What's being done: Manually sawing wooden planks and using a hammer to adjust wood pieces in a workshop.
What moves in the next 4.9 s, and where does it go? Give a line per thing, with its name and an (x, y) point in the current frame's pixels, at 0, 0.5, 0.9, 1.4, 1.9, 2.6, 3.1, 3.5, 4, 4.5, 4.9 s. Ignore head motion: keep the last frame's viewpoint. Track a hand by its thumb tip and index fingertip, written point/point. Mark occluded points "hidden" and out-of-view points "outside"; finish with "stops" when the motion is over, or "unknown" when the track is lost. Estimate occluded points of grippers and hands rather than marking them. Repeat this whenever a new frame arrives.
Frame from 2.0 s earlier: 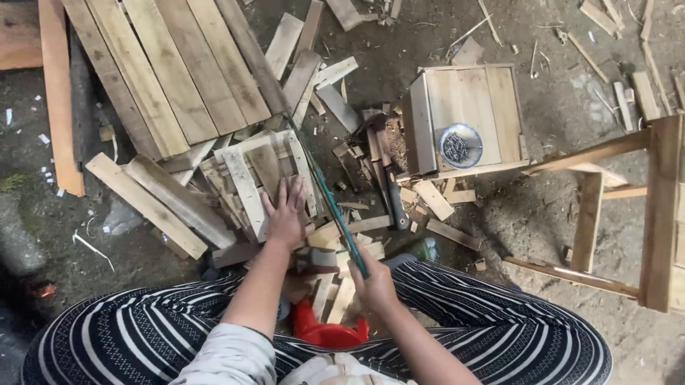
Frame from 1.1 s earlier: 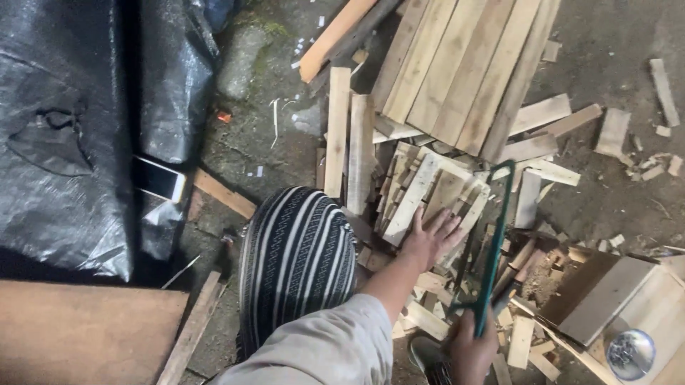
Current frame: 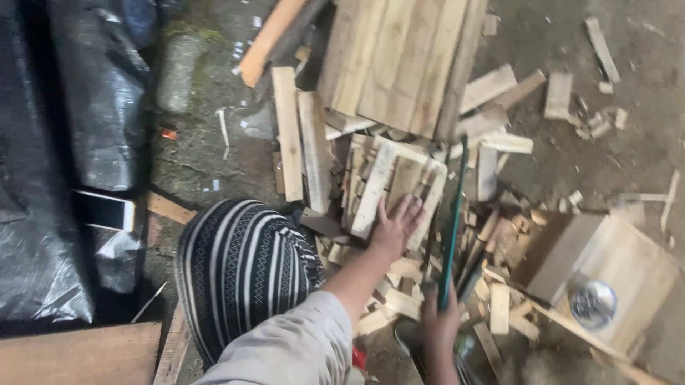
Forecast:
teal hacksaw: (452, 230) (448, 236) (449, 238) (452, 230) (484, 191) (523, 283) (526, 292) (523, 291) (511, 284) (488, 272) (474, 264)
small slatted wooden panel: (396, 190) (398, 194) (399, 192) (399, 192) (404, 193) (419, 194) (467, 172) (452, 206) (456, 182) (410, 199) (412, 198)
left hand: (408, 234)/(426, 210) (411, 233)/(427, 214) (408, 236)/(430, 214) (402, 239)/(429, 214) (404, 251)/(433, 217) (433, 240)/(451, 207) (471, 152)/(481, 127) (456, 149)/(464, 142) (472, 170)/(478, 162) (419, 243)/(425, 231) (414, 260)/(431, 213)
right hand: (432, 294)/(436, 282) (420, 302)/(439, 284) (419, 299)/(434, 285) (427, 291)/(445, 275) (451, 251)/(465, 241) (482, 372)/(504, 355) (485, 380)/(503, 362) (483, 376)/(500, 357) (474, 371)/(494, 354) (455, 350)/(474, 332) (444, 338)/(462, 323)

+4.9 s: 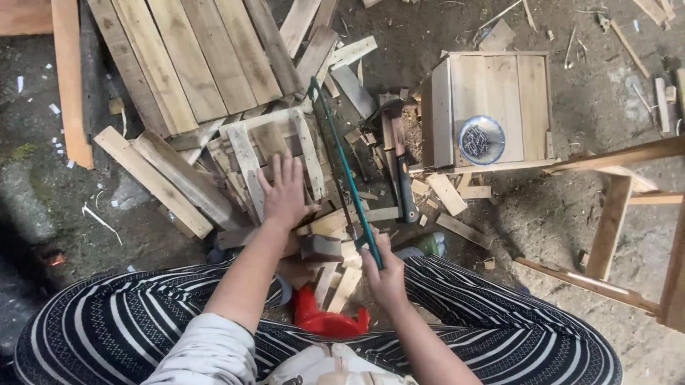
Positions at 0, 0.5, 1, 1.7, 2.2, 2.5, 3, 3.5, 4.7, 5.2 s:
teal hacksaw: (342, 176) (331, 184) (316, 133) (320, 118) (324, 149) (309, 119) (317, 133) (324, 162) (326, 151) (327, 147)
left hand: (318, 207)/(298, 161) (309, 213)/(291, 162) (305, 211)/(294, 164) (293, 201)/(295, 161) (295, 195)/(293, 159) (293, 202)/(294, 161) (294, 201)/(295, 160) (297, 195)/(293, 159) (309, 163)/(309, 136) (305, 129)/(309, 118)
right hand: (362, 251)/(368, 227) (350, 257)/(356, 231) (328, 201)/(336, 180) (345, 192)/(338, 181) (355, 226)/(345, 229) (333, 191)/(330, 179) (342, 203)/(340, 193) (354, 240)/(346, 224) (354, 225)/(343, 234) (355, 225)/(348, 209)

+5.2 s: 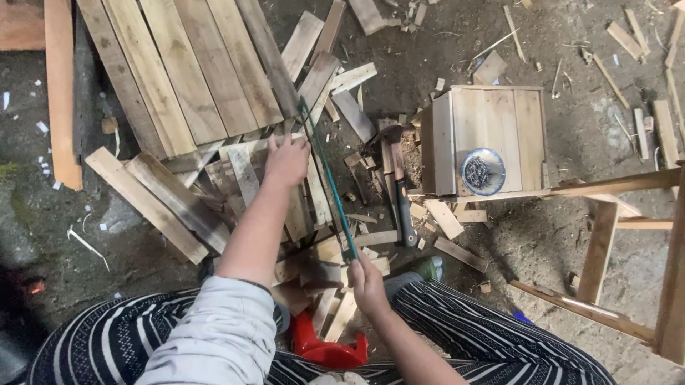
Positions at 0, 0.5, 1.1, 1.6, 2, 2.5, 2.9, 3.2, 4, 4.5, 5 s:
teal hacksaw: (329, 182) (327, 178) (322, 195) (330, 214) (322, 197) (346, 182) (343, 190) (333, 195) stops
claw hammer with black grip: (399, 180) (399, 180) (399, 180) (399, 180) (399, 180) (399, 180) (399, 180) (396, 179) (393, 173) (334, 184) (333, 184)
left hand: (303, 156)/(307, 144) (306, 174)/(301, 149) (319, 206)/(308, 181) (319, 208)/(307, 184) (320, 208)/(308, 184) (318, 209)/(310, 182) (326, 222)/(309, 185) (316, 231)/(315, 192) (318, 217)/(315, 193) stops
right hand: (356, 259)/(348, 241) (357, 257)/(346, 247) (350, 260)/(343, 259) (366, 278)/(359, 261) (369, 278)/(358, 256) (354, 244)/(367, 221) (359, 242)/(367, 228) (391, 229)/(408, 211) (387, 220)/(393, 218) (343, 233)/(347, 238) (339, 233)/(348, 234)

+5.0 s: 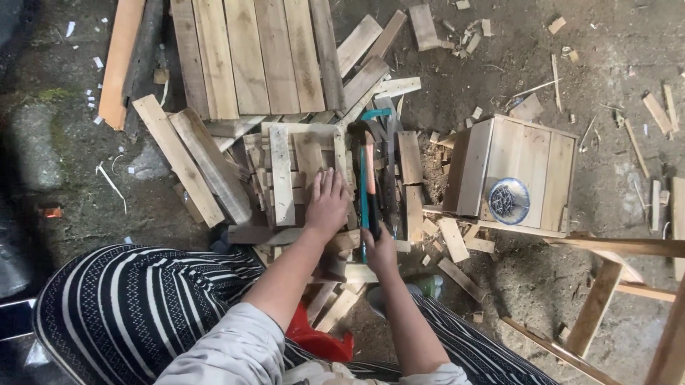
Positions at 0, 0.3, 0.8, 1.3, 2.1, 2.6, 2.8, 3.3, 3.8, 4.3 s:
claw hammer with black grip: (370, 180) (373, 186) (359, 188) (356, 183) (364, 181) (369, 175) (356, 178) (351, 177) (359, 170) (367, 168)
left hand: (341, 210)/(345, 185) (336, 224)/(344, 184) (343, 217)/(346, 187) (343, 216)/(345, 187) (345, 216)/(343, 188) (344, 216)/(343, 187) (344, 217)/(344, 188) (343, 213)/(342, 188) (344, 218)/(344, 189) (343, 212)/(343, 189)
right hand: (359, 229)/(366, 232) (363, 233)/(367, 239) (359, 236)/(362, 244) (361, 233)/(366, 239) (353, 232)/(358, 239) (359, 227)/(361, 236) (357, 226)/(360, 236) (354, 228)/(358, 236) (367, 221)/(369, 222) (372, 218)/(375, 223)

